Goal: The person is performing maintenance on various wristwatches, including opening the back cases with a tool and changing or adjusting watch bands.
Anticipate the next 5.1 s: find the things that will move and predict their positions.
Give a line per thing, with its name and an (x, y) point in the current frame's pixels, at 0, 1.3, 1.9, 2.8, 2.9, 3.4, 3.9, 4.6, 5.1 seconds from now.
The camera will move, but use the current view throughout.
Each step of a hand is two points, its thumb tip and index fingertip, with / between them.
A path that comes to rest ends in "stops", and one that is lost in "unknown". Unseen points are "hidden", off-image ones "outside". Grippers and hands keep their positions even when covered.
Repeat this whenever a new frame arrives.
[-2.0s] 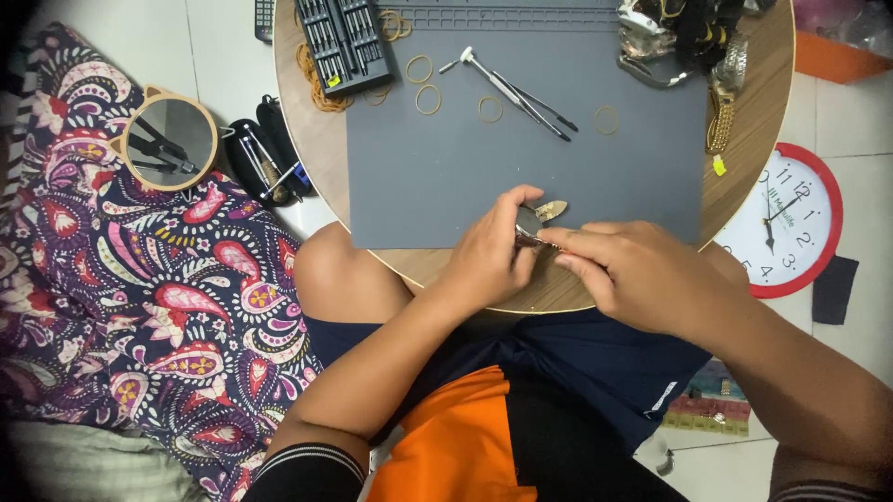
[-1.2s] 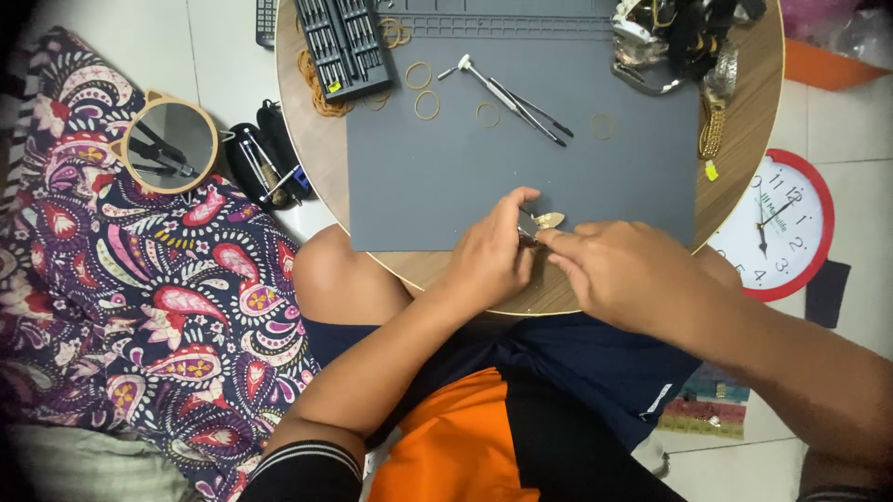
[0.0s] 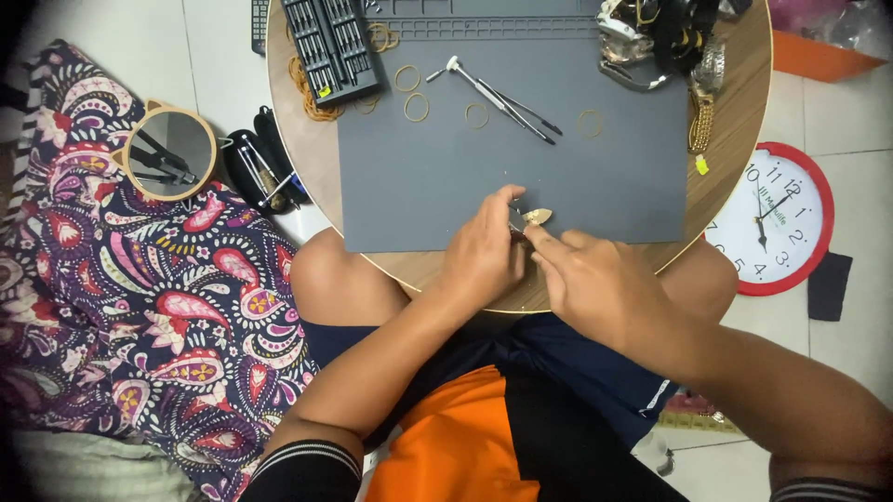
wristwatch with brown leather strap: (516, 220) (478, 205) (550, 203) (459, 239) (466, 256) (491, 281) (472, 269) (493, 268) (500, 267)
orange and black pry tool: hidden (585, 147) (585, 147) (575, 154) (573, 152) (588, 247) (548, 309) hidden hidden
left hand: (512, 247)/(518, 189) (461, 198)/(520, 193) (422, 195)/(505, 213) (462, 274)/(461, 217) (470, 292)/(465, 221) (467, 299)/(498, 249) (455, 244)/(520, 260) (483, 231)/(524, 295) (487, 234)/(519, 294)
right hand: (546, 256)/(528, 239) (570, 232)/(566, 149) (606, 188)/(585, 167) (572, 167)/(568, 133) (576, 159)/(570, 130) (581, 238)/(579, 208) (545, 309)/(543, 287) (542, 301)/(539, 278) (543, 295)/(536, 276)

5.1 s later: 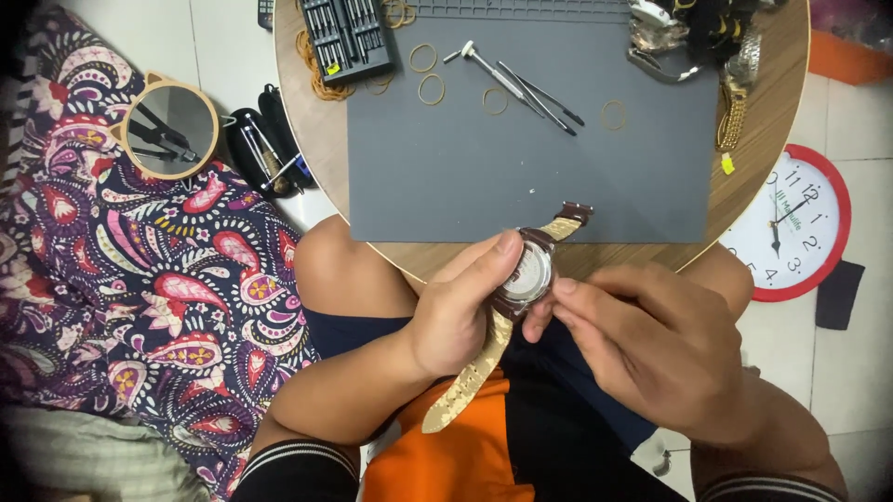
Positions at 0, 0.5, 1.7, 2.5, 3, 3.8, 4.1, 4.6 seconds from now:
wristwatch with brown leather strap: (525, 271) (532, 271) (479, 255) (516, 250) (546, 274) (549, 294) (554, 299) (555, 284)
left hand: (513, 235)/(544, 300) (519, 263)/(567, 263) (476, 257)/(518, 259) (489, 217)/(578, 230) (510, 292)/(578, 245) (552, 351)/(560, 259) (560, 355)/(558, 262) (568, 335)/(549, 249)
right hand: (568, 301)/(564, 282) (580, 293)/(574, 283) (596, 296)/(608, 268) (588, 310)/(593, 288) (595, 322)/(593, 300) (613, 353)/(598, 328) (609, 352)/(594, 331) (601, 343)/(586, 318)

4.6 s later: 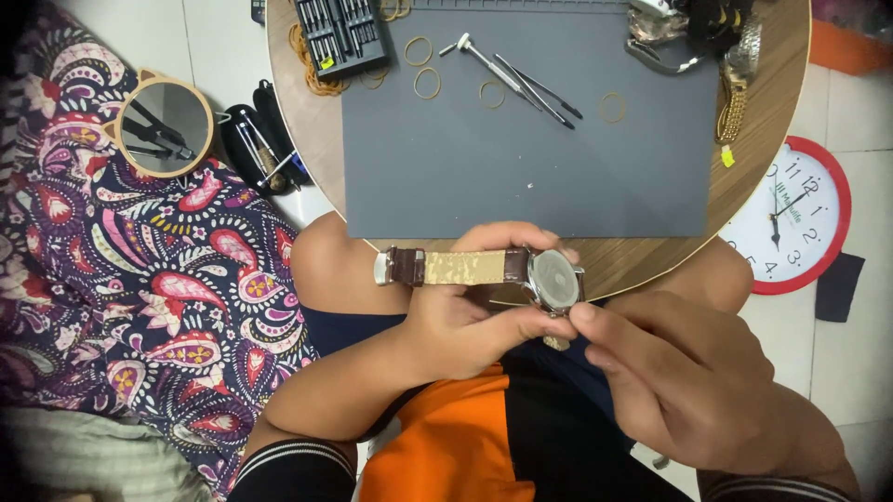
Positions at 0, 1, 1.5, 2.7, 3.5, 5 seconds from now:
wristwatch with brown leather strap: (553, 279) (544, 272) (546, 275) (543, 265) (544, 269) (512, 210)
orange and black pry tool: hidden (594, 327) (594, 330) (591, 318) (598, 312) (584, 244)
left hand: (566, 331)/(546, 244) (567, 309)/(539, 231) (566, 312)/(542, 235) (561, 303)/(539, 227) (566, 303)/(543, 231) (528, 227)/(514, 182)
right hand: (599, 338)/(584, 314) (603, 329)/(582, 297) (604, 335)/(582, 299) (597, 322)/(576, 284) (615, 312)/(573, 284) (553, 232)/(529, 230)

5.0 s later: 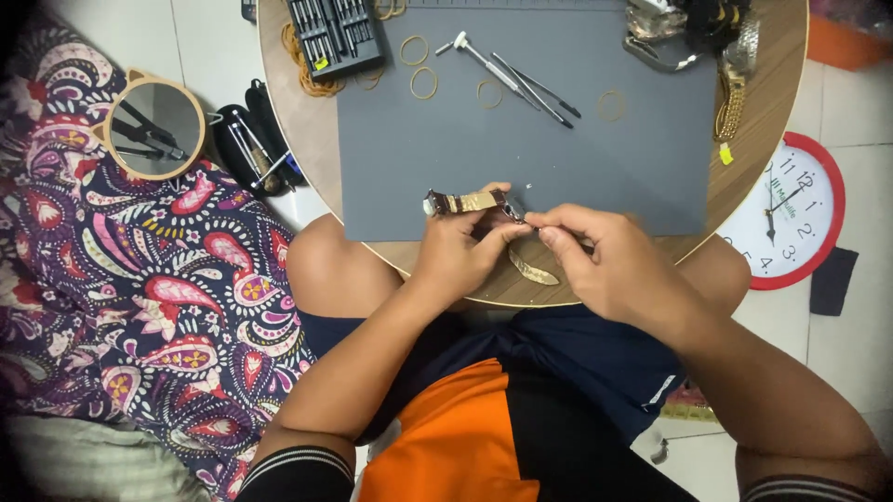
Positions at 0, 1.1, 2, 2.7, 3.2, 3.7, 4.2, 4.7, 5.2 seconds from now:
wristwatch with brown leather strap: (509, 209) (508, 208) (511, 212) (507, 209) (507, 210) (507, 208) (518, 198) (552, 206) (572, 242)
orange and black pry tool: (583, 244) (580, 244) (580, 245) (571, 263) (582, 235) (593, 209) (603, 184) (636, 116) (639, 122)
left hand: (526, 227)/(511, 181) (525, 225)/(512, 193) (523, 229)/(511, 192) (520, 227)/(505, 186) (522, 229)/(506, 189) (518, 229)/(502, 189) (508, 211)/(544, 178) (557, 230)/(558, 181) (563, 248)/(565, 185)
right hand: (552, 232)/(527, 230) (545, 233)/(528, 235) (545, 233)/(527, 233) (534, 240)/(523, 229) (537, 244)/(529, 233) (539, 242)/(528, 229) (610, 183)/(596, 164) (646, 133)/(637, 86) (637, 142)/(641, 92)

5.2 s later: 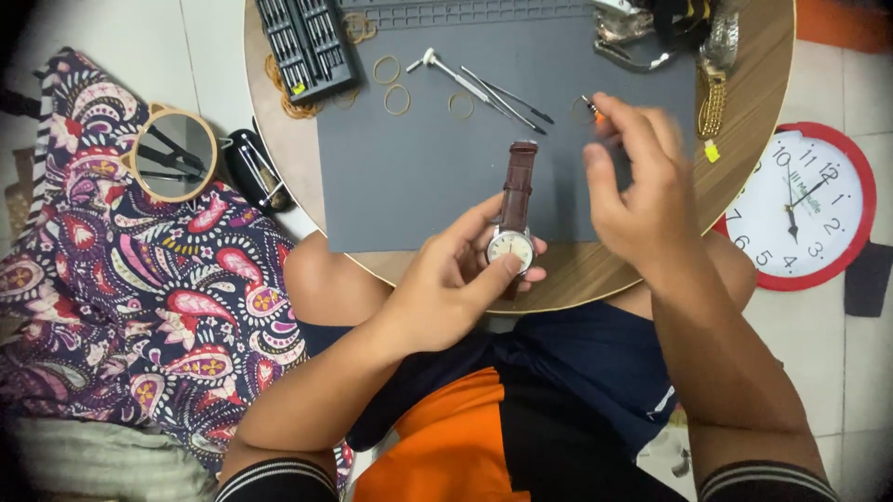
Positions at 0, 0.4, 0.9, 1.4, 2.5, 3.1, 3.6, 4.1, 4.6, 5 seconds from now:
wristwatch with brown leather strap: (509, 252) (526, 260) (519, 87) outside outside stops
black sports watch: (681, 17) (681, 17) (681, 17) (681, 17) outside (646, 99) (598, 132) (516, 204) (502, 207) (502, 207)
left hand: (516, 257)/(522, 194) (514, 283)/(518, 200) (509, 88)/(529, 32) outside (462, 182)/(480, 162) (442, 175)/(459, 160) (444, 174)/(462, 158) (495, 195)/(508, 160) (498, 198)/(487, 191) (504, 220)/(508, 184)
right hand: (597, 147)/(596, 97) (531, 170)/(509, 167) (578, 172)/(572, 138) (566, 182)/(556, 162) outside (638, 89)/(601, 69) (581, 131)/(558, 120) (530, 199)/(515, 135) (524, 227)/(547, 165) (581, 192)/(558, 138)

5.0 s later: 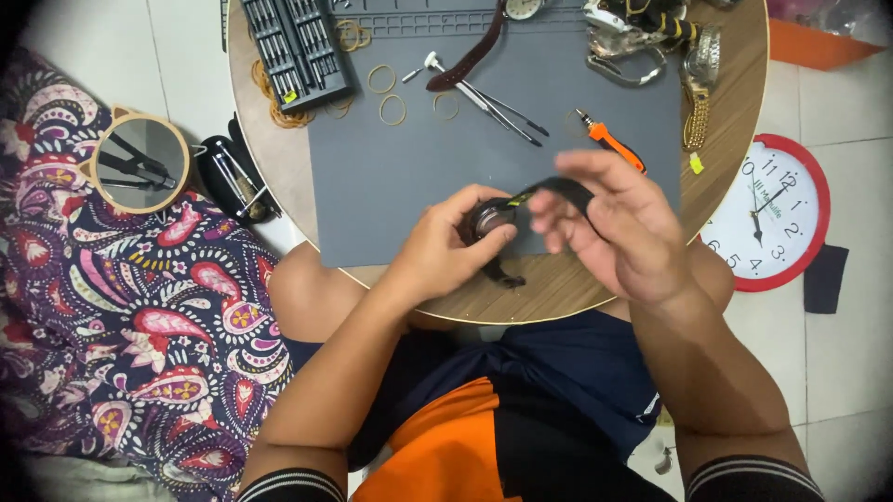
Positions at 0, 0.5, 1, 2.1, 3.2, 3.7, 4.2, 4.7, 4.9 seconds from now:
black sports watch: (505, 223) (497, 242) (479, 230) (571, 95) (559, 55) stops
gold metal band watch: (695, 120) (695, 120) (695, 120) (705, 95) (498, 172) (483, 181) (505, 189) (506, 200) (508, 207)
left hand: (505, 235)/(508, 199) (488, 231)/(505, 210) (475, 211)/(478, 202) (558, 87)/(549, 78) (496, 195)/(510, 168) (491, 190)/(490, 181) (498, 205)/(501, 190) (510, 235)/(527, 191) (509, 243)/(525, 189)
right hand: (589, 209)/(562, 155) (543, 194)/(540, 150) (709, 3)/(745, 17) (722, 87)/(778, 25) (501, 218)/(521, 163) (490, 214)/(508, 178) (547, 185)/(565, 146) (527, 179)/(540, 129) (515, 205)/(526, 213)

